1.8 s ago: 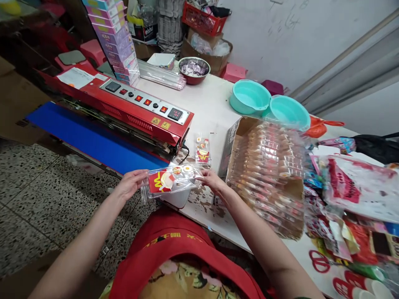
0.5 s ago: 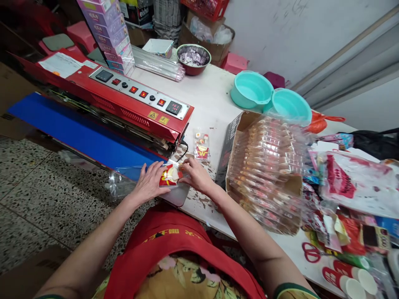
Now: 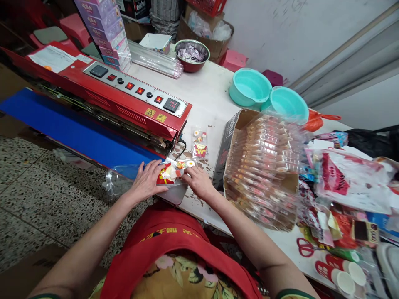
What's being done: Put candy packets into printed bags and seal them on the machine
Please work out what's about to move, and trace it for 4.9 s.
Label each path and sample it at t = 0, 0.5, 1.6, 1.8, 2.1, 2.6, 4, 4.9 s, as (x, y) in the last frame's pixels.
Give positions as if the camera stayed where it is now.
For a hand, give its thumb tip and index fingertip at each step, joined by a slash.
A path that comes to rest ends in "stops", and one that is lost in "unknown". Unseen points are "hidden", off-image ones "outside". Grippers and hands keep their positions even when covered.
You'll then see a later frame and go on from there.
fries candy packet in clear bag: (166, 174) (167, 174) (166, 174) (168, 173) (168, 173) (167, 174) (172, 183) (171, 180)
left hand: (167, 187)/(166, 166) (167, 187)/(165, 166) (167, 187)/(166, 166) (166, 186)/(165, 166) (167, 187)/(165, 165) (167, 187)/(165, 166) (193, 167)/(193, 168) (177, 152)/(174, 153)
right hand: (183, 177)/(182, 178) (207, 168)/(204, 169) (189, 179)/(191, 174) (194, 180)/(195, 174) (182, 167)/(180, 162) (185, 178)/(182, 171) (186, 177)/(184, 171) (185, 162)/(189, 163)

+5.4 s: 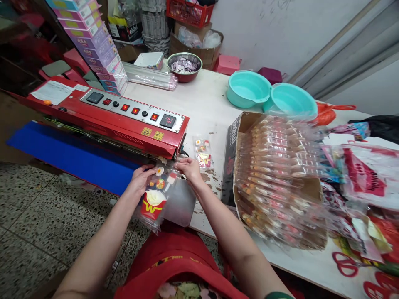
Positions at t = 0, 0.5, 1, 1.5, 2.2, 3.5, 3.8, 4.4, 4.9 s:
fries candy packet in clear bag: (156, 195) (133, 189) (133, 189) (133, 189) hidden hidden hidden hidden hidden
fries candy packet in clear bag: hidden hidden (310, 249) (223, 220) (174, 203) (173, 198) stops
left hand: (160, 170)/(154, 167) (171, 171)/(166, 159) (283, 246)/(284, 240) (219, 169)/(214, 166) (186, 188)/(186, 184) (150, 199)/(148, 200) (138, 203)/(134, 205) (173, 215)/(170, 189) (171, 213)/(171, 191)
right hand: (174, 163)/(182, 161) (255, 249)/(261, 240) (330, 281)/(339, 281) (244, 176)/(245, 176) (197, 195)/(201, 195) (196, 194)/(205, 195) (198, 194)/(209, 194) (196, 192)/(199, 178) (198, 203)/(197, 195)

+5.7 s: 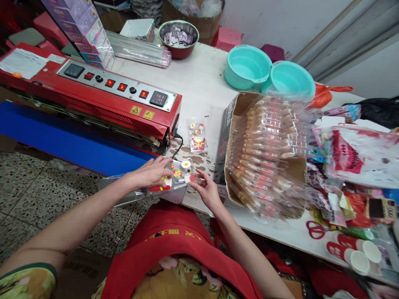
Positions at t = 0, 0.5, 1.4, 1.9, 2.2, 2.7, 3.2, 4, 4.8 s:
fries candy packet in clear bag: (165, 179) (164, 177) (159, 186) (163, 187) (162, 184) (136, 168) hidden hidden hidden
fries candy packet in clear bag: hidden hidden hidden hidden hidden hidden (311, 186) outside (179, 184)
left hand: (167, 184)/(170, 180) (172, 176)/(171, 177) (174, 156)/(171, 156) (170, 147)/(167, 152) (163, 148)/(161, 150) (129, 145)/(124, 144) (161, 162)/(154, 154) (227, 168)/(220, 165) (176, 143)/(175, 151)
right hand: (190, 183)/(194, 170) (191, 179)/(192, 168) (181, 167)/(185, 171) (179, 161)/(182, 160) (177, 154)/(182, 150) (170, 145)/(175, 145) (328, 176)/(329, 170) outside (190, 154)/(193, 153)

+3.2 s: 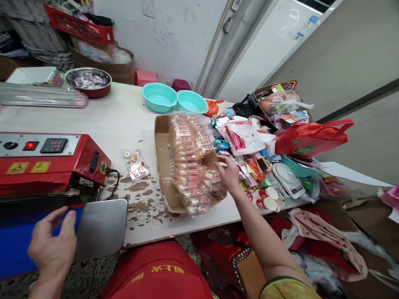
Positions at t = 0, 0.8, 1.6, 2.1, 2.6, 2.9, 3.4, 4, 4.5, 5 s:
fries candy packet in clear bag: (212, 173) (225, 139) (101, 228) (59, 238) hidden hidden hidden hidden hidden hidden
fries candy packet in clear bag: hidden hidden hidden hidden hidden (204, 203) (209, 206) (112, 228) (68, 235) outside
left hand: (73, 213)/(64, 207) (144, 188)/(142, 187) (92, 184)/(96, 191) (55, 203)/(49, 207) (95, 196)/(86, 189) (193, 218)/(197, 207) (194, 216)/(194, 212) (121, 181)/(120, 184) (73, 204)/(73, 202) unknown
right hand: (215, 162)/(216, 157) (239, 123)/(240, 123) (105, 190)/(113, 186) (78, 186)/(92, 182) (189, 197)/(188, 192) (219, 211)/(221, 202) (217, 222)/(219, 219) (135, 182)/(139, 180) (92, 187)/(104, 181) (141, 209)/(142, 204)

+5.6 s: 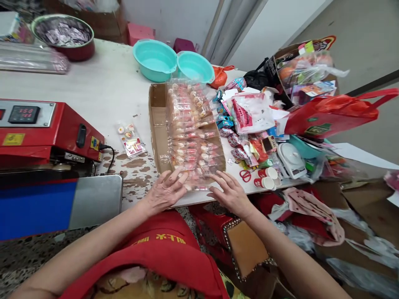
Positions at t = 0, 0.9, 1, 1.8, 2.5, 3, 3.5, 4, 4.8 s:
fries candy packet in clear bag: (196, 179) (49, 223) (42, 223) outside outside outside hidden hidden hidden
fries candy packet in clear bag: hidden hidden hidden hidden (191, 182) (78, 207) (47, 210) outside hidden
left hand: (182, 192)/(183, 188) (87, 169)/(87, 170) (80, 169)/(79, 172) unknown
right hand: (209, 194)/(209, 191) (91, 170)/(104, 168) (84, 173)/(100, 167) (142, 194)/(141, 185) (203, 193)/(206, 191) (115, 162)/(123, 159) (74, 163)/(89, 160) (157, 182)/(157, 178) (211, 180)/(209, 178)

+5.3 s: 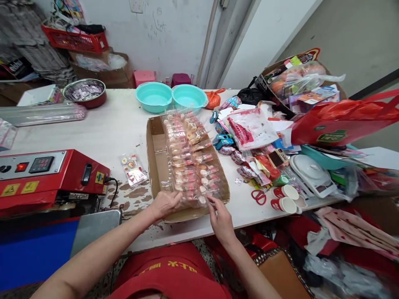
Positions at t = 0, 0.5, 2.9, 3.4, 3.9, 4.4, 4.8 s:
row of bagged candy packets: (182, 159) (178, 147) (171, 161) (167, 157) stops
fries candy packet in clear bag: hidden hidden (176, 190) (171, 188) (126, 200) (92, 237) (70, 255)
left hand: (179, 201)/(180, 197) (175, 175)/(174, 169) (156, 145)/(154, 139) (160, 190)/(159, 191) (124, 207)/(128, 190) (87, 235)/(97, 221) (62, 260)/(79, 241)
right hand: (209, 205)/(206, 198) (180, 178)/(192, 163) (174, 197)/(187, 170) (179, 193)/(184, 187) (138, 183)/(152, 171) (122, 195)/(128, 191) (97, 229)/(104, 223)

